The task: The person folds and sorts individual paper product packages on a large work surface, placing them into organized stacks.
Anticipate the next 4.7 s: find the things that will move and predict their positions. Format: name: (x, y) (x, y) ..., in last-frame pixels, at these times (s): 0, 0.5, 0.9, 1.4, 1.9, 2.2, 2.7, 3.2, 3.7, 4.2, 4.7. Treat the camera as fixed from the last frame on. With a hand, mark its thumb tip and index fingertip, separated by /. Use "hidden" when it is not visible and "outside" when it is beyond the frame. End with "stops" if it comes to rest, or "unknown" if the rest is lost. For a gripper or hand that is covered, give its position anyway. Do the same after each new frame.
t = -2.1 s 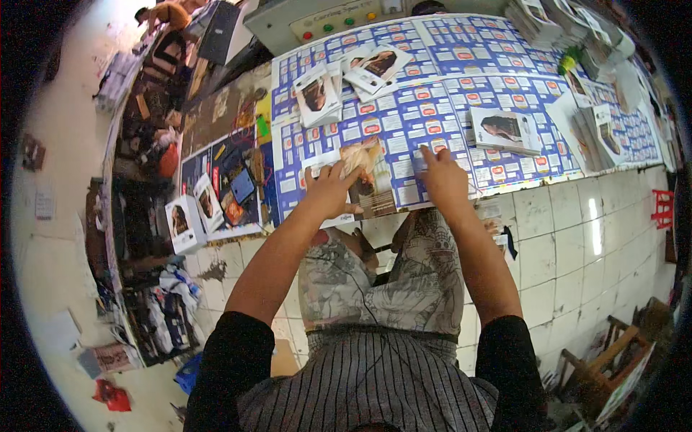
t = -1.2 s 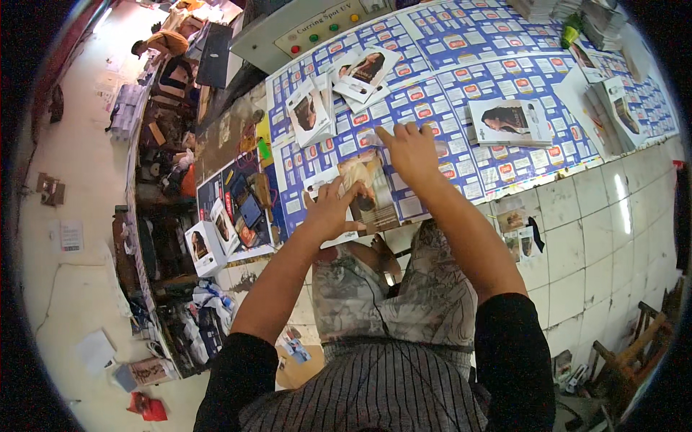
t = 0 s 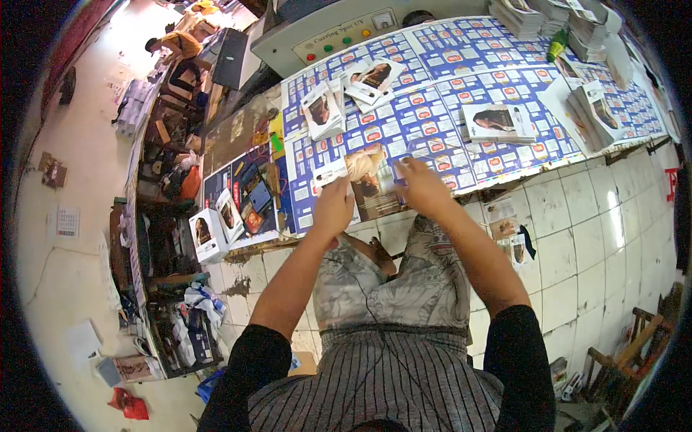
folded earbud brochure: (362, 186) (366, 212) (365, 221) (356, 242) (376, 241) (361, 249) (377, 238) (366, 276) (354, 287) (352, 291) (351, 307)
left hand: (351, 193)/(344, 173) (334, 197)/(322, 175) (333, 212)/(326, 199) (316, 251)/(306, 236) (333, 281)/(329, 263) (346, 290)/(343, 272) (336, 239)/(341, 225) (337, 256)/(333, 228) (333, 271)/(317, 235) (324, 297)/(309, 279) (310, 308)/(314, 302)
right hand: (397, 188)/(397, 159) (395, 187)/(385, 175) (407, 188)/(399, 187) (420, 233)/(417, 223) (426, 227)/(427, 212) (385, 259)/(376, 244) (409, 215)/(406, 210) (409, 229)/(406, 201) (399, 256)/(394, 242) (402, 283)/(417, 243) (398, 296)/(404, 269)

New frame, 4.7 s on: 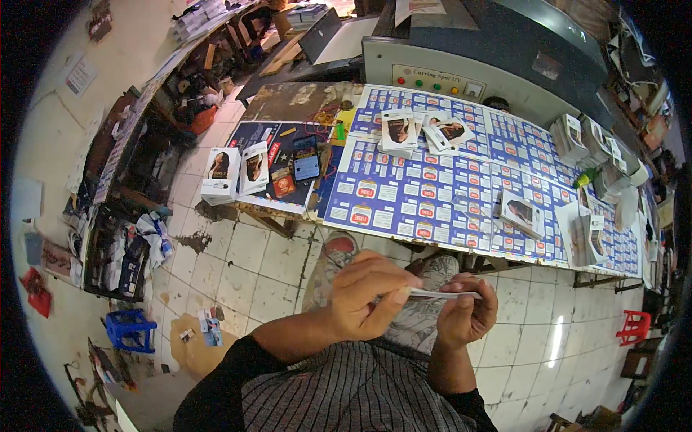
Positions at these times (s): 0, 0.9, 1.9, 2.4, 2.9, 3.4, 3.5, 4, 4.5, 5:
folded earbud brochure: (435, 295) (424, 293) (404, 293) (417, 269) (407, 288) (400, 275) (399, 268) (406, 268) (456, 139) (446, 133)
left hand: (403, 284)/(410, 280) (404, 299)/(404, 287) (367, 293)/(374, 287) (372, 262)/(378, 256) (385, 268)/(391, 265) (372, 248)/(379, 252) (370, 244)/(376, 247) (386, 273)/(395, 272) (376, 260)/(383, 242) (375, 248)/(381, 234)
right hand: (463, 298)/(484, 277) (423, 304)/(432, 284) (446, 293)/(447, 284) (425, 278)/(454, 257) (416, 283)/(445, 251) (414, 281)/(405, 280) (413, 277)/(407, 274) (423, 255)/(411, 250) (466, 143)/(475, 148) (432, 163)/(447, 141)

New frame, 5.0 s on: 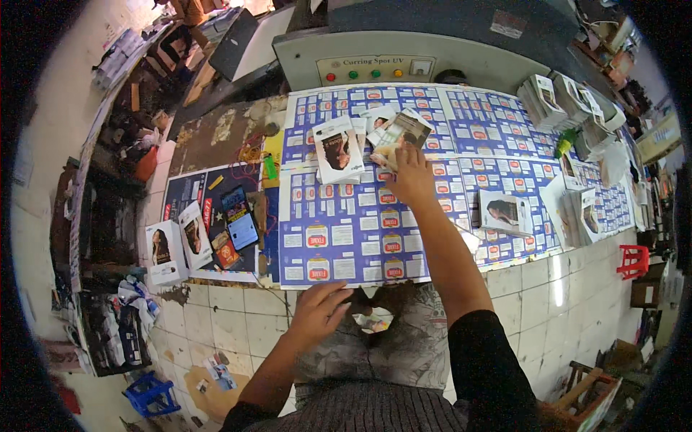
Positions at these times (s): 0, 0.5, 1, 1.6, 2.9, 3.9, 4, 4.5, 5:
folded earbud brochure: (401, 139) (454, 127) (414, 137) stops
folded earbud brochure: (505, 212) (505, 212) (504, 212) (365, 291) (383, 332) (372, 345) (371, 341) (371, 303) (377, 251)
left hand: (344, 304)/(347, 289) (312, 304)/(312, 291) (294, 297)/(294, 288) (360, 281)/(365, 270) (357, 326)/(364, 308) (308, 294)/(360, 281) (301, 294)/(358, 279) (341, 297)/(339, 276) (336, 250)/(333, 243)
right hand: (391, 175)/(403, 144) (452, 148)/(461, 140) (475, 212)/(504, 200) (395, 323)/(384, 318) (408, 309)/(402, 290) (399, 323)/(396, 305) (399, 327)/(396, 308) (423, 303)/(403, 307) (435, 250)/(423, 243)

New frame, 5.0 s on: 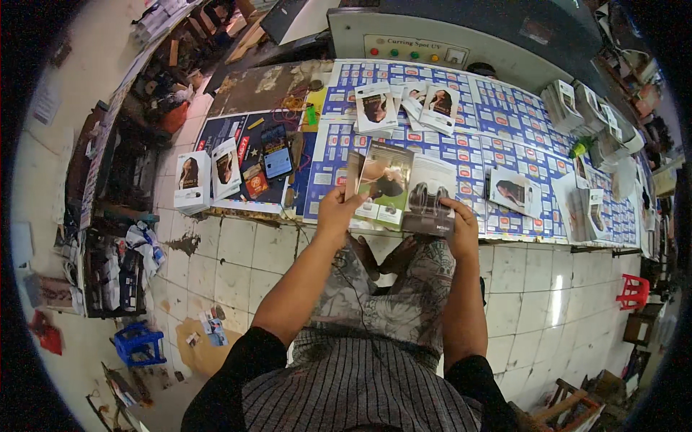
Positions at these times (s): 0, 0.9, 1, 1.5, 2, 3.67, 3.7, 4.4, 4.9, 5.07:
folded earbud brochure: (400, 191) (397, 192) (397, 197) (396, 193) (395, 162) (411, 212) (418, 210) (401, 213) (420, 220) (418, 212)
left hand: (361, 191)/(358, 186) (375, 209)/(365, 185) (373, 218)/(366, 190) (345, 213)/(356, 191) (339, 189)/(347, 169) (377, 191)/(357, 185) (377, 189)/(360, 195) (386, 212)/(390, 203) (363, 193)/(404, 204) (346, 191)/(387, 190)
right hand: (451, 205)/(441, 197) (467, 209)/(473, 195) (464, 213)/(465, 200) (469, 212)/(489, 185) (470, 213)/(469, 194) (438, 209)/(436, 201) (439, 208)/(436, 200) (405, 221)/(415, 198) (435, 231)/(436, 208) (463, 224)/(461, 206)

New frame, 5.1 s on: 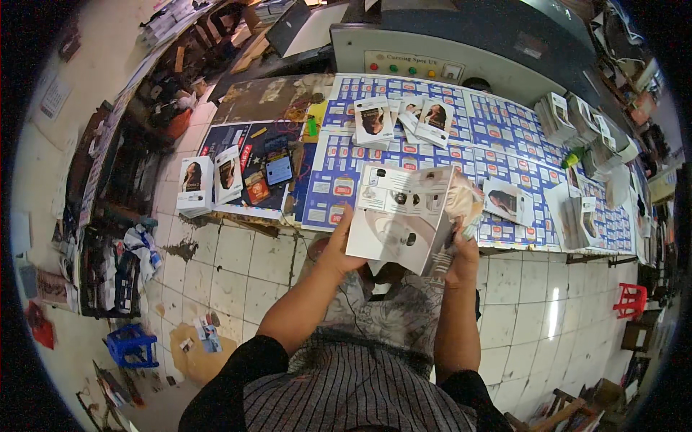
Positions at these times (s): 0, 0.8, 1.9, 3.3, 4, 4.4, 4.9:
folded earbud brochure: (411, 219) (376, 205) (371, 199) (373, 204) (403, 210) (423, 206) (409, 174)
left hand: (343, 199)/(382, 198) (361, 216)/(370, 200) (369, 222)/(368, 197) (368, 226)/(373, 205) (365, 212)/(353, 176) (368, 187)/(364, 185) (321, 154)/(317, 149)
right hand: (454, 230)/(453, 214) (394, 207)/(402, 193) (375, 237)/(374, 209) (389, 200)/(411, 194) (460, 212)/(458, 209) (491, 206)/(487, 205) (495, 202)/(493, 202)

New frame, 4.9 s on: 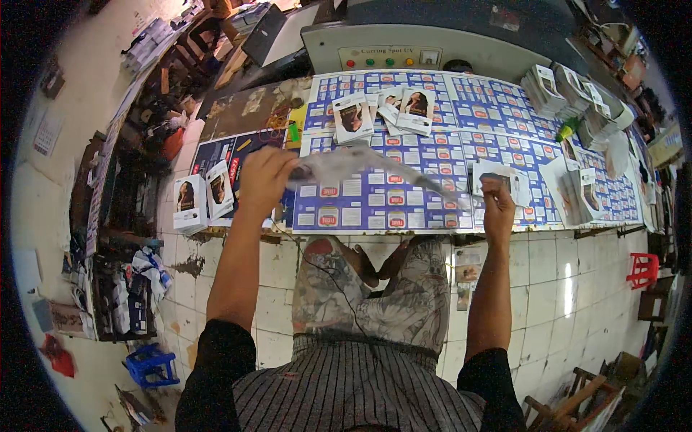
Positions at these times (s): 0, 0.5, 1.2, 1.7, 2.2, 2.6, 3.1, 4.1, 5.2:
folded earbud brochure: (389, 168) (350, 217) (354, 213) (361, 213) (358, 220) (362, 204) (366, 202) (345, 205) (345, 206)
left hand: (297, 160)/(294, 155) (306, 265)/(314, 256) (325, 244)/(327, 225) (349, 239)/(349, 217) (338, 229)/(343, 206) (326, 211)/(323, 191) (401, 229)/(400, 203) (360, 202)/(362, 183) (363, 206)/(363, 185)
right hand: (485, 185)/(483, 185) (406, 220)/(415, 218) (404, 234)/(425, 227) (404, 233)/(401, 230) (405, 231)/(422, 232) (416, 226)/(428, 218) (435, 228)/(441, 216) (380, 204)/(386, 178) (379, 201)/(385, 175)

